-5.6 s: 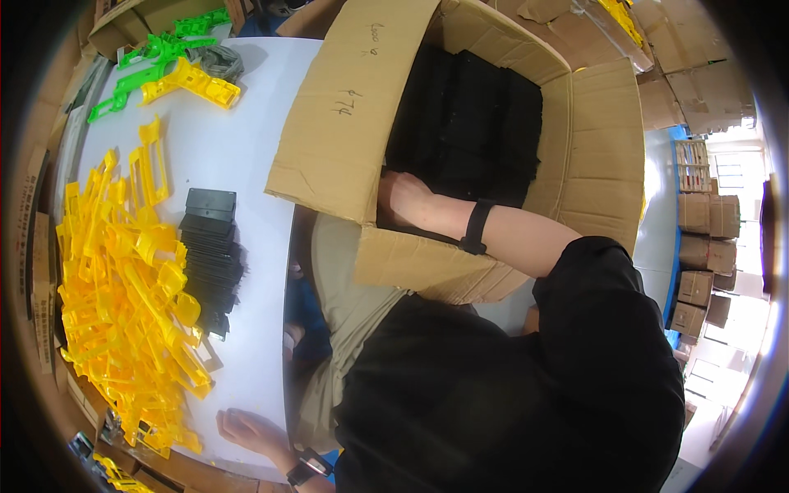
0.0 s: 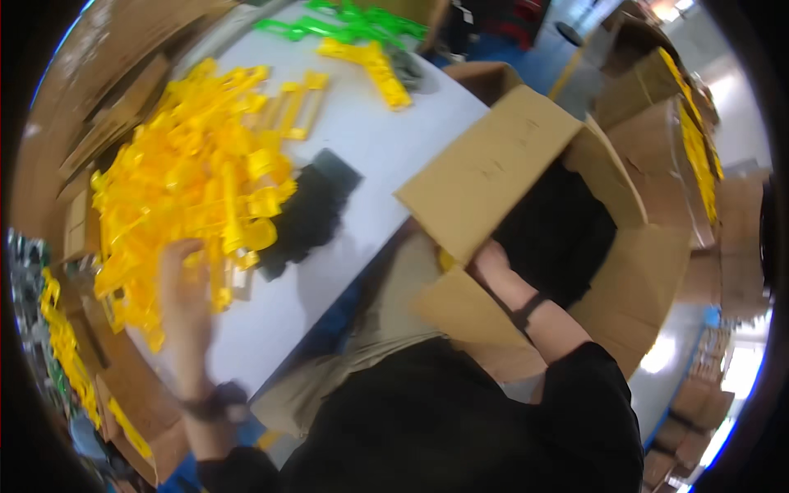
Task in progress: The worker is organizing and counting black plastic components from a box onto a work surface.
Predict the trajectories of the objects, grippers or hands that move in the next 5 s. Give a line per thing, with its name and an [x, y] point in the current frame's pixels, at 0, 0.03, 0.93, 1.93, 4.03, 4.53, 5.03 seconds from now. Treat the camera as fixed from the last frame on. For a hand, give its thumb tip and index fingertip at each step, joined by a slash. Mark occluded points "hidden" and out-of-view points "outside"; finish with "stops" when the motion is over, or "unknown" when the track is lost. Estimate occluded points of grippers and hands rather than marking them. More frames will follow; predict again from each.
left hand: [179, 263]/[182, 248] [211, 263]/[206, 247] [268, 254]/[262, 231] [260, 314]/[253, 302] [265, 314]/[259, 310] stops
right hand: [458, 258]/[457, 243] [460, 258]/[458, 240] [465, 250]/[463, 231] [464, 258]/[461, 246] [468, 264]/[463, 260] [477, 271]/[475, 260] [482, 266]/[482, 257]

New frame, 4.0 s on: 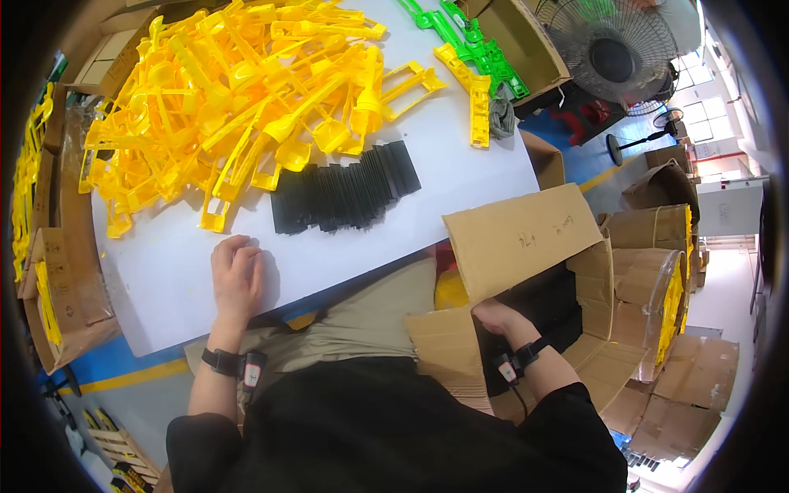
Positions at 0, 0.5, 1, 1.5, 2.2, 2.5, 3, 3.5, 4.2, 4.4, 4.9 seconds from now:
row of black plastic plates: [344, 194] [344, 194] [344, 194] [344, 194] [344, 194] [344, 194] [344, 194] [344, 194] [344, 194] [366, 188] [360, 190]
small stack of black plastic plates: hidden hidden hidden hidden hidden hidden [495, 316] [553, 274] [412, 143] [417, 143] [423, 148]
left hand: [257, 259]/[254, 252] [256, 260]/[254, 252] [257, 260]/[254, 254] [260, 258]/[257, 253] [261, 257]/[256, 252] [260, 257]/[256, 252] [254, 257]/[253, 251] [260, 251]/[260, 244] [295, 198]/[296, 190] [336, 203]/[321, 187] [332, 227]/[312, 195]
right hand: [455, 305]/[449, 298] [460, 314]/[459, 303] [462, 312]/[462, 303] [459, 311]/[454, 298] [458, 315]/[455, 302] [459, 316]/[455, 300] [486, 315]/[477, 302] [559, 283]/[538, 248] [405, 163]/[419, 127] [409, 162]/[426, 126] [421, 148]/[440, 118]

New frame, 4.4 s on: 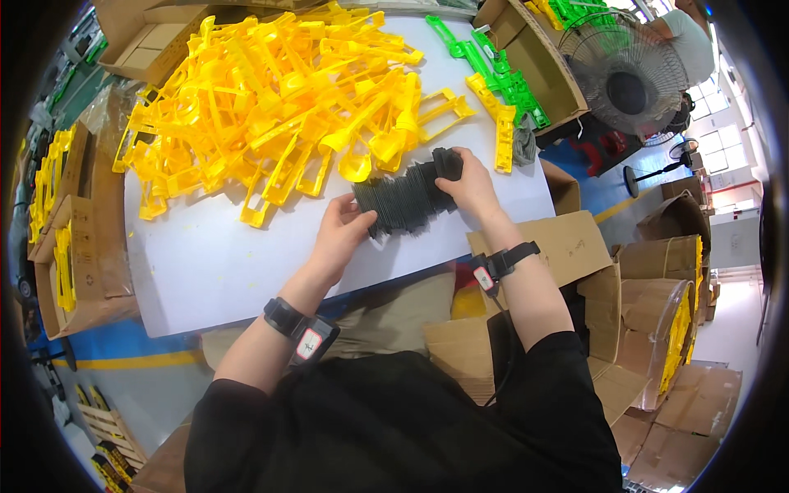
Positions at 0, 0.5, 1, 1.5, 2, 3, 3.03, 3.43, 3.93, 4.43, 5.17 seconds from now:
row of black plastic plates: [398, 202] [393, 204] [382, 212] [396, 198] stops
small stack of black plastic plates: [446, 165] [451, 170] [429, 176] [453, 174] stops
left hand: [372, 212]/[357, 197] [364, 235]/[348, 204] [361, 245]/[357, 232] [347, 246]/[347, 235] [335, 236]/[336, 228] [338, 239]/[339, 231] [339, 239]/[340, 231] [336, 239]/[336, 231] [337, 240]/[336, 231] stops
right hand: [438, 181]/[456, 149] [450, 169]/[468, 143] [424, 178]/[439, 150] [537, 182]/[530, 164] [542, 314]/[537, 308] [483, 308]/[503, 286] [481, 309]/[501, 287] [501, 315]/[514, 297] [508, 309]/[522, 299] [509, 300]/[516, 290] [489, 310]/[504, 301]

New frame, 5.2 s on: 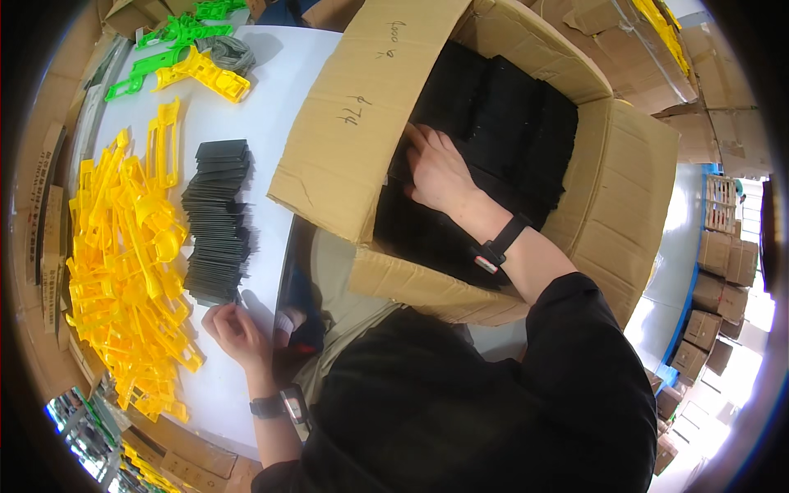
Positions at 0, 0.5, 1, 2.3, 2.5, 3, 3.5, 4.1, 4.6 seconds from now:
right hand: [413, 184]/[416, 159] [418, 179]/[419, 157] [434, 143]/[429, 130] [406, 172]/[414, 152] [407, 175]/[410, 166] [406, 174]/[408, 176] [405, 173]/[408, 174] [409, 183]/[413, 174] [410, 185]/[409, 167]

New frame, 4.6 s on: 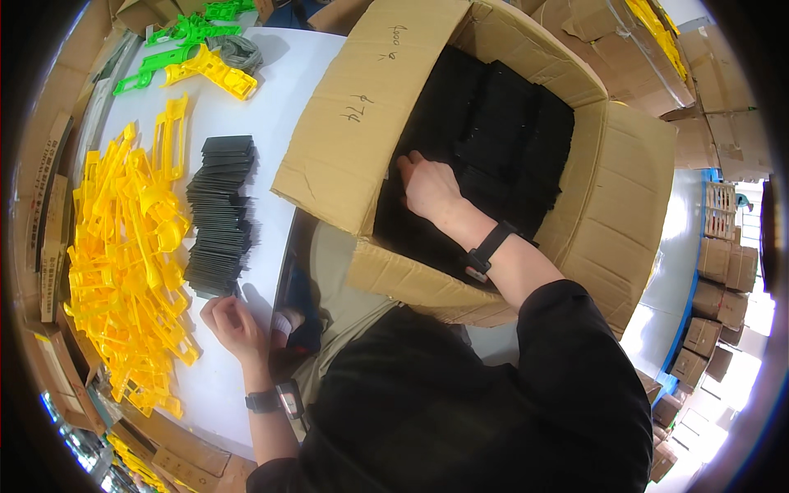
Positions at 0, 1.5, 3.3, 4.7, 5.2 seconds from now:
thick stack of black plastic plates: hidden [244, 288] [238, 328] [222, 330] [227, 330]
left hand: [234, 302]/[233, 300] [236, 298]/[236, 273] [244, 334]/[222, 323] [228, 336]/[213, 323] [234, 334]/[213, 319]
right hand: [410, 185]/[409, 168] [231, 283]/[240, 282] [222, 322]/[223, 320] [221, 326]/[215, 301] [223, 320]/[213, 301]

